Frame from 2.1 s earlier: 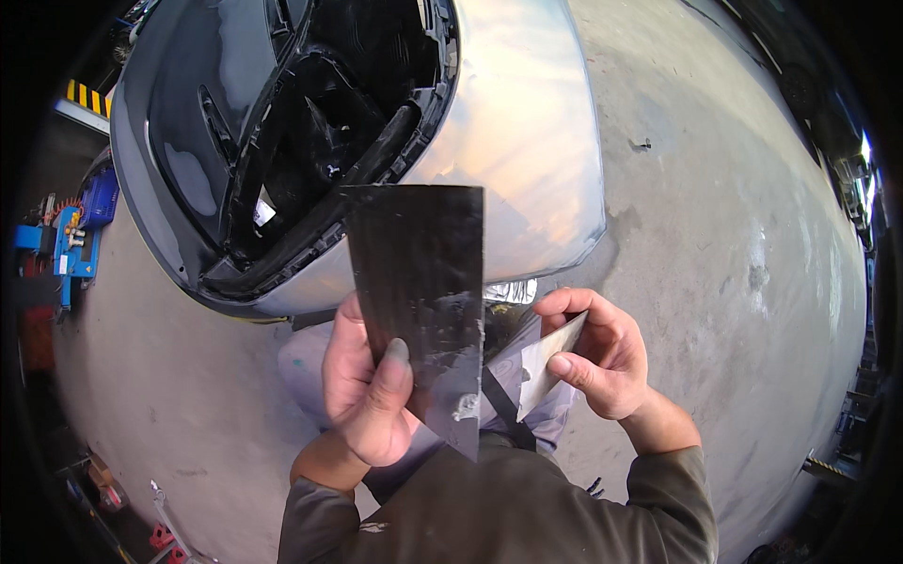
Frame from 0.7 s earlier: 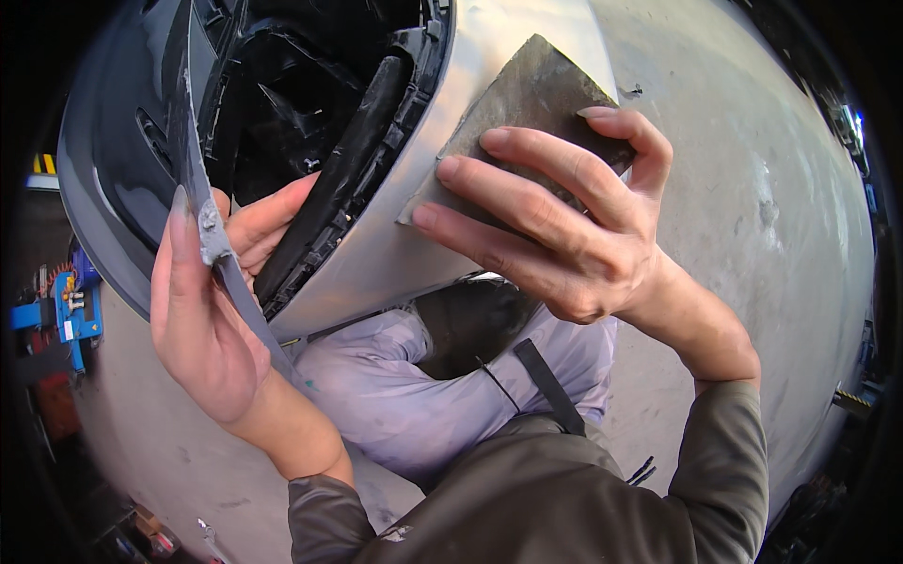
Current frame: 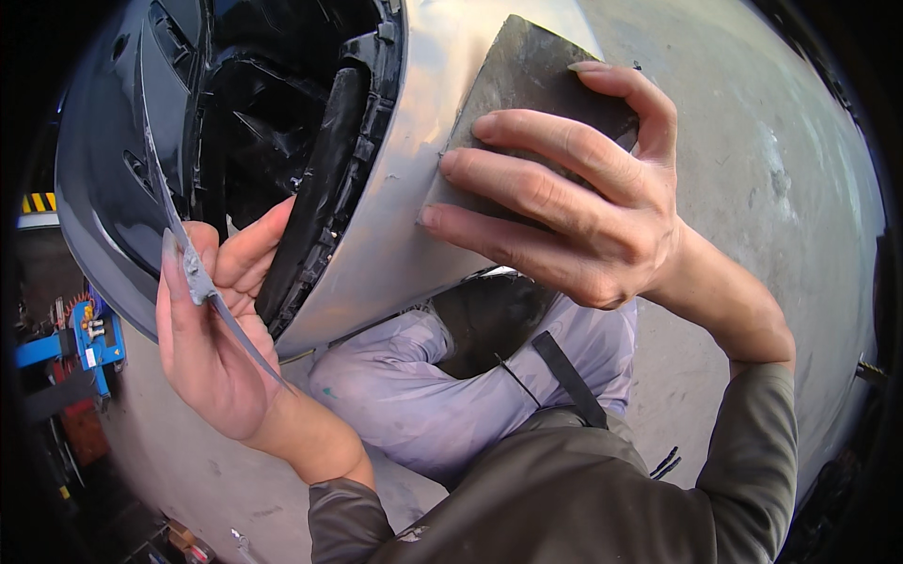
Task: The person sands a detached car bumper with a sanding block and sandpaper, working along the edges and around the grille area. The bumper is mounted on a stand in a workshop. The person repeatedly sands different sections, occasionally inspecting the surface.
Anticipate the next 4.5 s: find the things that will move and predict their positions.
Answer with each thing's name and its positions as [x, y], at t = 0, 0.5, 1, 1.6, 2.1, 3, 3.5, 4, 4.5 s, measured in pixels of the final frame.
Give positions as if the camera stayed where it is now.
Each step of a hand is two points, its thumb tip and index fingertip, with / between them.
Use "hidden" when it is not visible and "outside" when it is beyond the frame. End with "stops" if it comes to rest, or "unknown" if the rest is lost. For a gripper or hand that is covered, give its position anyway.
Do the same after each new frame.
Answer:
long dark putty plate with grey filler: [175, 219] [169, 209] [170, 210] [168, 210] [159, 223] [222, 232] [214, 247] [195, 270] [187, 265]
small grey metal putty spreader: [525, 127] [503, 101] [520, 89] [545, 91] [534, 91] [511, 192] [603, 134] [599, 60] [609, 144]
left hand: [168, 287]/[207, 249] [166, 286]/[205, 253] [165, 278]/[201, 256] [170, 286]/[202, 266] [164, 302]/[200, 266] [177, 302]/[220, 252] [191, 316]/[215, 252] [194, 329]/[200, 259] [194, 332]/[198, 258]
right hand: [497, 228]/[444, 220] [473, 198]/[413, 194] [506, 193]/[448, 176] [523, 199]/[473, 177] [492, 190]/[441, 169] [478, 269]/[427, 277] [549, 217]/[504, 225] [565, 154]/[515, 163] [660, 142]/[489, 7]

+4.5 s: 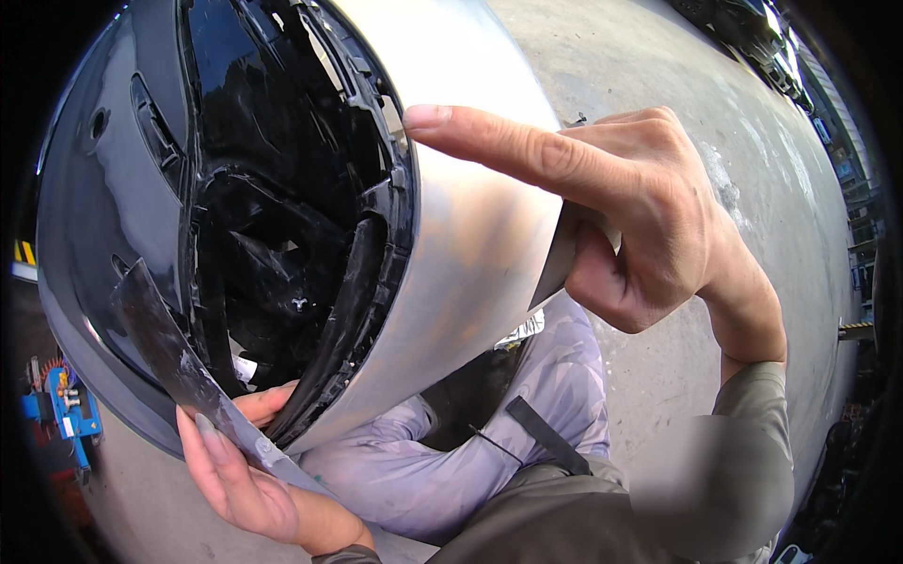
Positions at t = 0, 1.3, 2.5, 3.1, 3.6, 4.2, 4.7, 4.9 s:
long dark putty plate with grey filler: [183, 378] [189, 376] [234, 288] [204, 325] [188, 332] stops
small grey metal putty spreader: [557, 257] [555, 204] [568, 220] [511, 166] [513, 164] [516, 139] [540, 149] [510, 135]
left hand: [202, 442]/[191, 368] [198, 438]/[188, 367] [200, 361]/[217, 291] [199, 401]/[193, 340] [194, 410]/[184, 349] [197, 407]/[187, 342] [196, 412]/[184, 350] [200, 417]/[185, 351]
right hand: [603, 236]/[447, 137] [605, 174]/[409, 117] [537, 291]/[508, 323] [490, 252]/[454, 285] [491, 258]/[454, 289] [500, 225]/[462, 252] [509, 215]/[488, 271] [468, 238]/[453, 267]

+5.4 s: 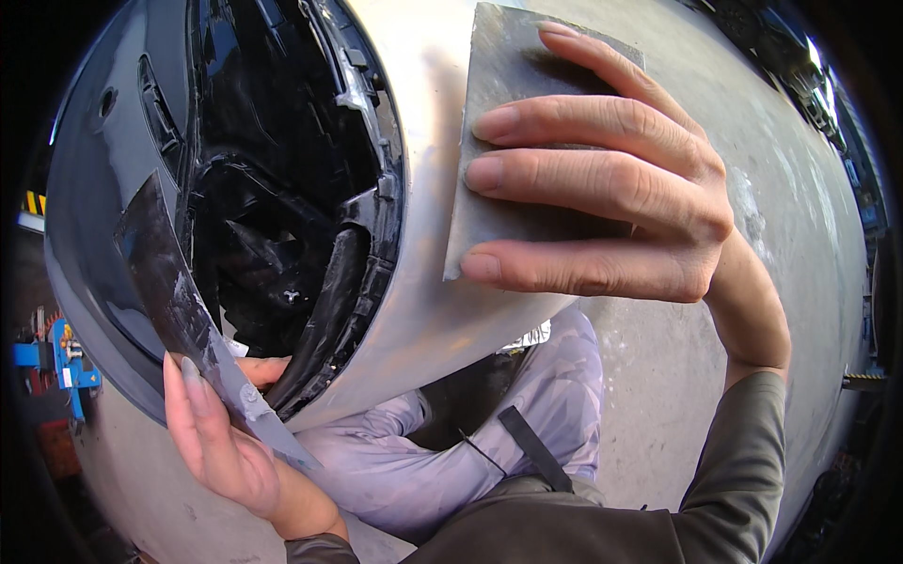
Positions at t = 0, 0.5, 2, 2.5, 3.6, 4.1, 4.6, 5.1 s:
long dark putty plate with grey filler: [183, 317] [186, 317] [184, 310] [201, 306] [215, 296] [222, 300] [465, 380] [613, 340]
small grey metal putty spreader: [547, 144] [525, 138] [552, 141] [506, 109] [586, 204] [641, 207] [572, 432] [633, 358]
left hand: [183, 391]/[179, 327] [183, 390]/[182, 323] [182, 387]/[184, 321] [182, 383]/[186, 320] [191, 386]/[191, 318] [201, 374]/[204, 304] [438, 446]/[425, 347] [575, 407]/[559, 339]
right hand: [517, 240]/[478, 268] [497, 232]/[467, 255] [510, 229]/[472, 246] [495, 229]/[448, 229] [548, 256]/[486, 251] [659, 215]/[647, 195] [561, 459]/[564, 397] [628, 416]/[603, 405]

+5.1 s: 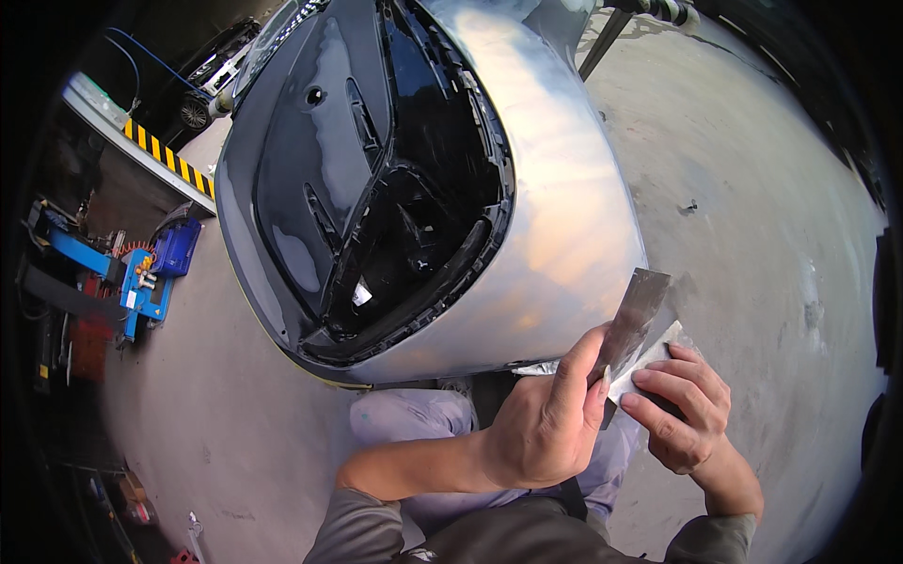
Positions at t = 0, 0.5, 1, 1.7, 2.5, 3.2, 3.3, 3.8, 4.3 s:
long dark putty plate with grey filler: [632, 336] [702, 286] hidden hidden hidden hidden hidden hidden hidden
small grey metal putty spreader: [652, 367] [691, 382] hidden hidden hidden hidden hidden hidden hidden
left hand: [600, 387]/[594, 324] [659, 350]/[661, 269] unknown
right hand: [643, 418]/[623, 397] [655, 426]/[638, 417] unknown

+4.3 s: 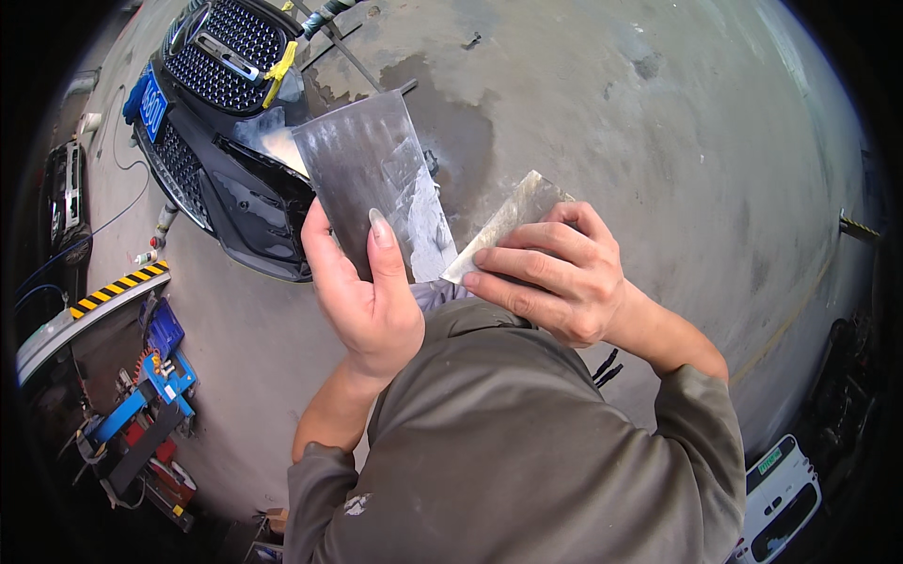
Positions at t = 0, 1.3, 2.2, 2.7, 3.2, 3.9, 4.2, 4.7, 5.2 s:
long dark putty plate with grey filler: [374, 190] [270, 97] [254, 80] stops
small grey metal putty spreader: [515, 226] [344, 116] [318, 59] stops
left hand: [377, 225]/[341, 178] [255, 105]/[271, 96] [240, 77]/[255, 83] stops
right hand: [510, 291]/[477, 273] [355, 124]/[339, 113] [314, 84]/[298, 79] [311, 78]/[300, 74] stops

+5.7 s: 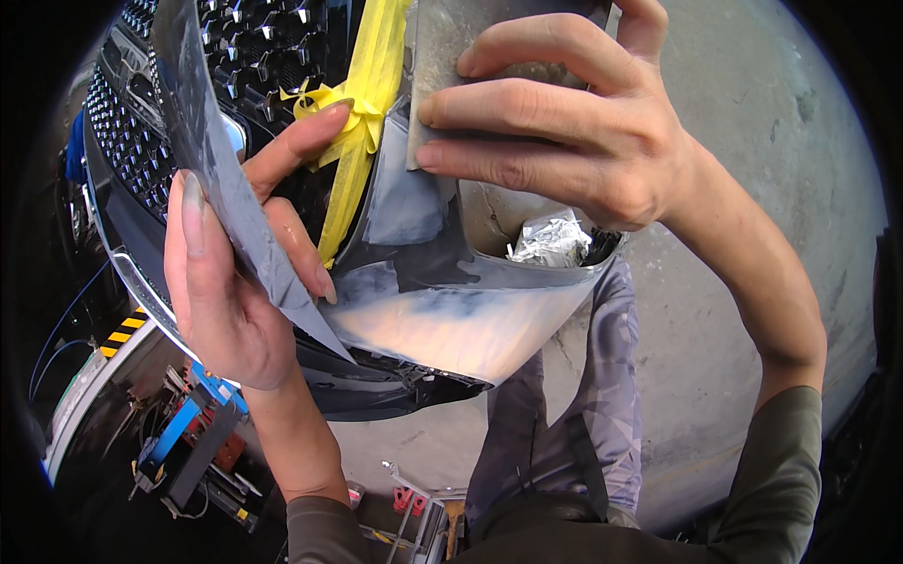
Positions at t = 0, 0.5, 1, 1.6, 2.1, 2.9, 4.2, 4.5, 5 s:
long dark putty plate with grey filler: [229, 183] [223, 181] [222, 179] [218, 178] [228, 165] [606, 492] outside outside outside
small grey metal putty spreader: [501, 73] [504, 78] [522, 82] [482, 77] [637, 190] [683, 529] outside outside outside
left hand: [170, 205]/[234, 215] [168, 208]/[233, 217] [172, 205]/[237, 214] [170, 215]/[247, 159] [184, 208]/[257, 147] [574, 533]/[595, 475] outside outside outside
right hand: [483, 153]/[452, 139] [481, 151]/[458, 137] [499, 159]/[465, 137] [517, 168]/[456, 113] [633, 193]/[635, 163] outside outside outside outside

